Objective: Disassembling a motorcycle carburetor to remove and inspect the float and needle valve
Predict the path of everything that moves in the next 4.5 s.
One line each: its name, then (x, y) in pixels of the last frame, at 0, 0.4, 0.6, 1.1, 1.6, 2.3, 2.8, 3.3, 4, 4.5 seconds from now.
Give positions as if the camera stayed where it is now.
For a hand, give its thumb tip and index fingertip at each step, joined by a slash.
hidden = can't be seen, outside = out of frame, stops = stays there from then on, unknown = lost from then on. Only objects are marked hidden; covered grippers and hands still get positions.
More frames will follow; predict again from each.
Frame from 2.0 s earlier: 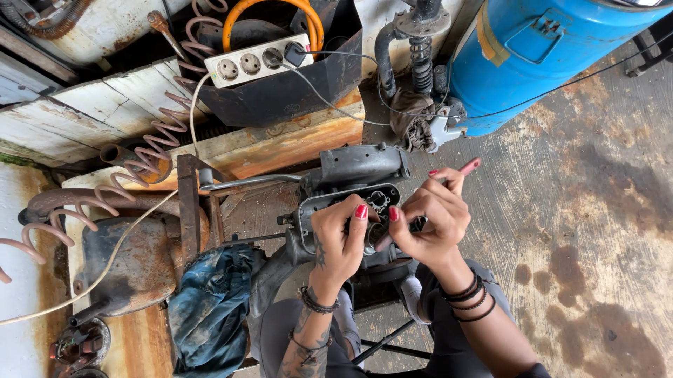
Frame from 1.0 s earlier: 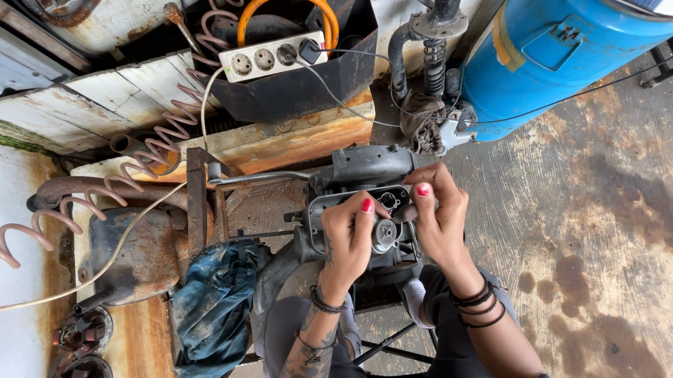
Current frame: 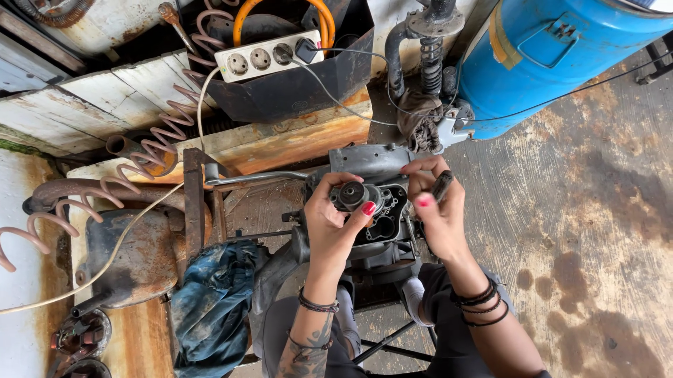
metal carburetor cover with orange float: (354, 196) (378, 200) (384, 190) (371, 193) (369, 201) stops
dirty pink toothbrush: (435, 195) (502, 182) (487, 172) (413, 199) (411, 195) (428, 180) stops
left hand: (375, 204)/(362, 184) (367, 197)/(379, 178) (378, 202)/(376, 166) (385, 206)/(353, 167) (382, 215)/(363, 176) (388, 211)/(370, 173) stops
right hand: (416, 196)/(405, 170) (495, 157)/(487, 148) (452, 165)/(477, 139) (395, 194)/(399, 187) (400, 192)/(403, 187) (407, 182)/(410, 173) (402, 185)/(407, 175) (400, 183)/(406, 174) (406, 181)/(408, 173) (400, 183)/(404, 176)

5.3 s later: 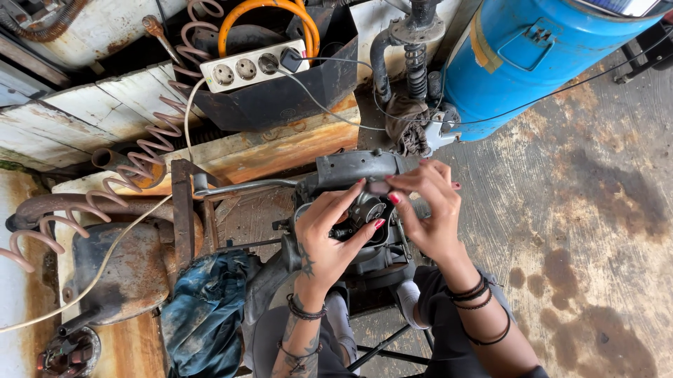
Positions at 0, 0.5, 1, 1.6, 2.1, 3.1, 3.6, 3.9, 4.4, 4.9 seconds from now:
metal carburetor cover with orange float: (366, 206) (369, 204) (369, 203) (360, 199) (357, 199) (392, 212) (394, 214) (386, 203) (381, 289) outside
dirty pink toothbrush: (414, 187) (415, 188) (413, 192) (409, 192) (420, 180) (589, 56) (592, 54) (551, 103) (445, 290) outside
left hand: (380, 216)/(363, 183) (380, 219)/(360, 182) (381, 220)/(359, 179) (371, 217)/(346, 176) (371, 220)/(346, 177) (402, 228)/(389, 188) (401, 231)/(390, 190) (394, 224)/(382, 182) (358, 283)/(391, 253) outside
right hand: (390, 191)/(387, 183) (390, 193)/(387, 183) (392, 194)/(386, 187) (384, 196)/(382, 186) (392, 195)/(399, 168) (587, 57)/(601, 27) (590, 56)/(602, 31) (553, 90)/(556, 66) (416, 306)/(442, 271) outside

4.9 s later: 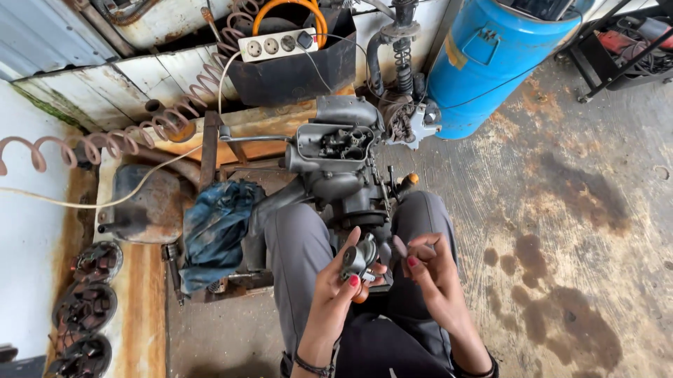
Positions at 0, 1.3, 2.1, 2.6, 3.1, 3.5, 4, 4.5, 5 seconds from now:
metal carburetor cover with orange float: (360, 261) (390, 360) (367, 353) (357, 349) (334, 322) (326, 281) (353, 314) (373, 339) (374, 336)
dirty pink toothbrush: (407, 255) outside (419, 359) (423, 357) (395, 353) (375, 322) (418, 298) (407, 350) (401, 351)
left hand: (359, 274)/(355, 232) (405, 362)/(392, 329) (383, 353)/(368, 319) (372, 351)/(361, 315) (351, 327)/(340, 292) (342, 285)/(335, 253) (369, 328)/(361, 287) (391, 348)/(380, 303) (393, 339)/(373, 302)
right hand: (414, 258)/(413, 249) outside/(417, 366) (412, 361)/(410, 343) (410, 375)/(415, 333) (381, 373)/(390, 357) (368, 332)/(376, 325) (422, 311)/(418, 285) (401, 335)/(396, 306) (407, 357)/(407, 340)

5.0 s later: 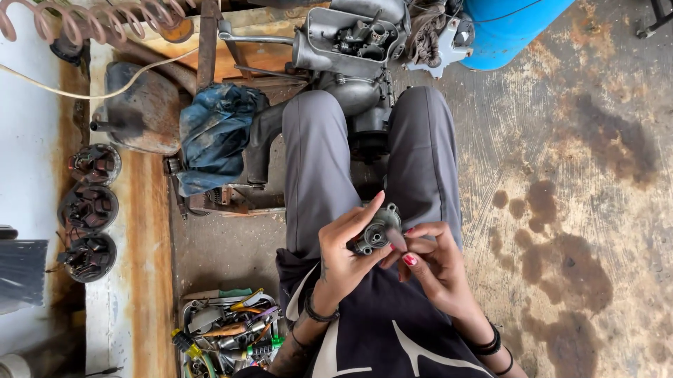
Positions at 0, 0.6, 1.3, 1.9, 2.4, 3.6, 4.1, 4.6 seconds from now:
metal carburetor cover with orange float: (376, 231) (363, 217) (374, 223) (379, 216) (379, 209) (400, 215) (399, 222) (377, 208)
dirty pink toothbrush: (404, 250) (417, 238) (406, 251) (422, 258) (430, 239) (430, 218) (429, 216) (423, 210)
left hand: (396, 237)/(380, 195) (347, 210)/(375, 187) (353, 218)/(388, 197) (358, 216)/(390, 194) (357, 217)/(380, 183) (404, 235)/(401, 187) (401, 240)/(404, 202) (374, 224)/(380, 216)
right hand: (409, 255)/(411, 240) (430, 242)/(424, 235) (383, 266)/(385, 257) (396, 274)/(392, 239) (402, 252)/(409, 221) (408, 227)/(409, 217) (406, 224)/(406, 214) (404, 227)/(422, 188)

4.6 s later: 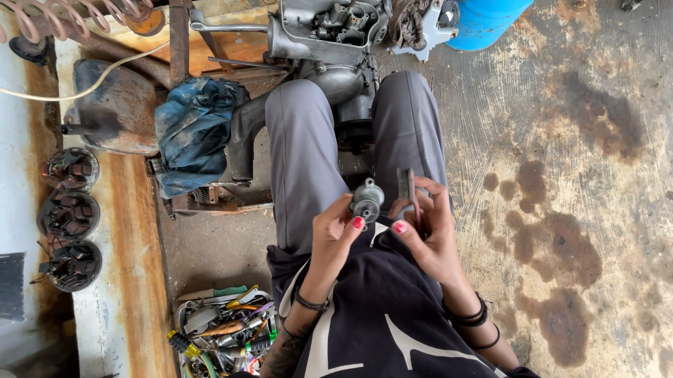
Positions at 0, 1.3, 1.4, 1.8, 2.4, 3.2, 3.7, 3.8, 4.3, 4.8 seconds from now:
metal carburetor cover with orange float: (366, 202) (367, 245) (365, 245) (359, 242) (357, 238) (354, 235) (346, 226) (347, 226) (357, 235) (343, 227)
dirty pink toothbrush: (413, 202) (405, 245) (406, 245) (408, 265) (411, 241) (397, 254) (390, 252) (389, 252) (385, 262) (381, 255)
left hand: (364, 218)/(369, 210) (367, 271)/(372, 211) (367, 271)/(371, 214) (362, 272)/(362, 215) (367, 263)/(360, 211) (368, 258)/(353, 213) (361, 246)/(339, 207) (362, 246)/(339, 206) (373, 258)/(357, 213) (361, 246)/(337, 207)
right hand: (395, 220)/(411, 179) (402, 250)/(392, 235) (400, 247)/(391, 237) (409, 267)/(403, 267) (407, 241)/(401, 242) (391, 263)/(392, 259) (378, 258)/(380, 258) (377, 257)/(380, 258) (379, 264)/(381, 264) (381, 256)/(379, 260)

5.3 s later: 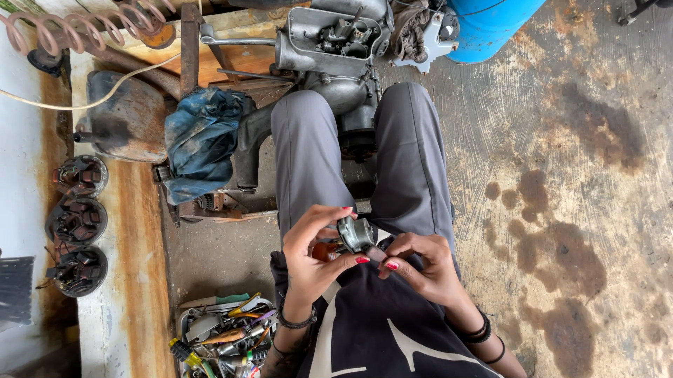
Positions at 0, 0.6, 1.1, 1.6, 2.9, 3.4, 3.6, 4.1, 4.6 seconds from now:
metal carburetor cover with orange float: (353, 234) (371, 242) (340, 233) (359, 242) (369, 253) (386, 264) (395, 258) (386, 240) (356, 228)
dirty pink toothbrush: (390, 260) (398, 253) (386, 248) (399, 246) (389, 273) (399, 280) (416, 269) (403, 254) (389, 262)
left hand: (371, 254)/(349, 211) (386, 258)/(372, 215) (359, 249)/(333, 209) (371, 262)/(352, 215) (357, 259)/(364, 231) (372, 263)/(383, 245) (385, 255)/(395, 227) (379, 254)/(383, 211) (355, 244)/(351, 197)
right hand: (385, 261)/(385, 264) (395, 256)/(395, 260) (389, 253)/(389, 257) (404, 249)/(403, 256) (399, 270)/(392, 275) (416, 268)/(411, 277) (432, 266)/(420, 272) (418, 249)/(409, 252) (382, 262)/(376, 270)

